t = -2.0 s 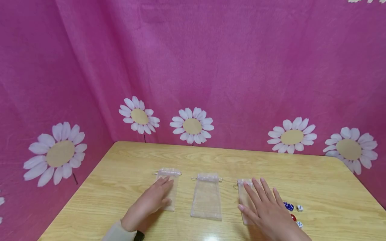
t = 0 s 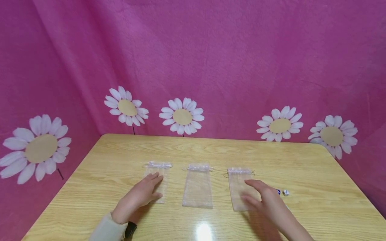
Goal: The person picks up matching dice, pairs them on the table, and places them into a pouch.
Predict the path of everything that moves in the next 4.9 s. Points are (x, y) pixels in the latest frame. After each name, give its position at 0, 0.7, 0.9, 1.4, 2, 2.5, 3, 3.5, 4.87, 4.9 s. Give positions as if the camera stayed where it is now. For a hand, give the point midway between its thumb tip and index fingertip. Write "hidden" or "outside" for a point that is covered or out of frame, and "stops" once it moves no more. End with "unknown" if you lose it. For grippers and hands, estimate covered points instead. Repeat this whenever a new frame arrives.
red translucent die: hidden hidden (280, 210) (280, 210) (281, 209) (281, 210) (281, 208) (280, 205) (254, 203) (253, 203)
right hand: (244, 185) (265, 190) (271, 192) (279, 198) (279, 208) (277, 209) (278, 207) (278, 204) (253, 200) (253, 201)

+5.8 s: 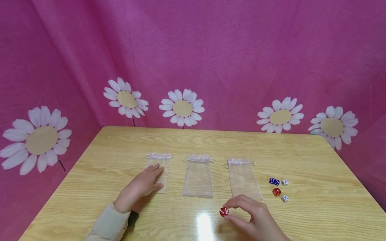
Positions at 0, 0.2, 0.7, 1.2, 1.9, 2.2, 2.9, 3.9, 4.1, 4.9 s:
red translucent die: (224, 212) (220, 219) (218, 230) (219, 237) outside stops
right hand: (225, 209) (220, 217) (217, 227) (219, 236) (221, 238) (220, 239) (228, 222) (257, 191) (262, 189) (273, 188)

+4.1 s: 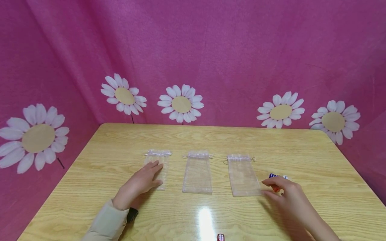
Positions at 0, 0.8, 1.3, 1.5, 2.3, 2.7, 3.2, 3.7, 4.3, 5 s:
red translucent die: (276, 188) (276, 187) (276, 188) (276, 187) (274, 186) (267, 186) (256, 190) (247, 198) (239, 210) (234, 226)
right hand: (262, 185) (273, 184) (273, 186) (273, 186) (271, 185) (266, 185) (255, 188) (246, 196) (238, 208) (232, 226)

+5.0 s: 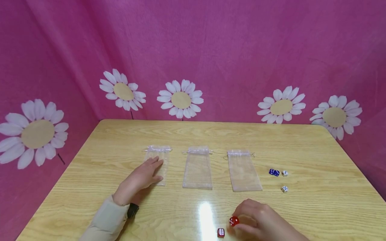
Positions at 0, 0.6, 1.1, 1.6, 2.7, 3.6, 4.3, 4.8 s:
red translucent die: (234, 221) (232, 231) stops
sheer white drawstring pouch: (157, 165) (157, 165) (157, 165) (157, 168) (157, 179) (161, 172) (172, 170) (183, 169)
left hand: (166, 167) (166, 167) (166, 167) (166, 171) (163, 181) (166, 173) (170, 174) (179, 175)
right hand: (232, 221) (231, 229) (232, 231) (229, 229) (229, 224) (229, 212) (226, 190) (220, 173)

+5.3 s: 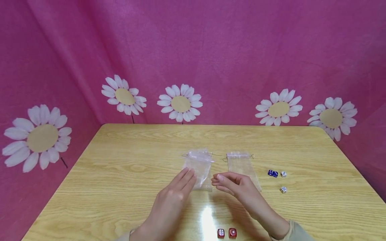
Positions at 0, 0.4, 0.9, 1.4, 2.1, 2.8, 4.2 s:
sheer white drawstring pouch: (195, 171) (205, 176) (209, 181) (211, 183) (210, 187) (208, 191) (198, 199)
left hand: (192, 179) (203, 185) (205, 188) (211, 191) (194, 161) (201, 169) (190, 184)
right hand: (217, 173) (216, 170) (215, 171) (218, 169) (217, 170) (213, 179) (211, 188)

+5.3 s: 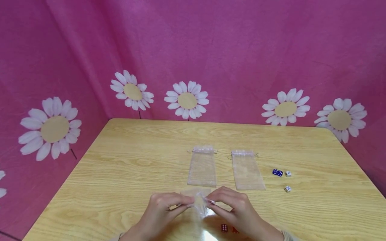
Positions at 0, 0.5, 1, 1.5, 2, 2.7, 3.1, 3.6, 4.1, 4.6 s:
red translucent die: (235, 230) (235, 230) (235, 230) (235, 230) (235, 230) (236, 227) (236, 226) (234, 214) (230, 205) (218, 203)
sheer white drawstring pouch: (198, 204) (199, 203) (200, 201) (200, 200) (200, 198) (200, 198) (200, 197) (202, 199) (205, 201) (207, 204)
right hand: (208, 199) (210, 201) (215, 202) (227, 203) (232, 214) (234, 225) (234, 225) (234, 212) (231, 203) (220, 201)

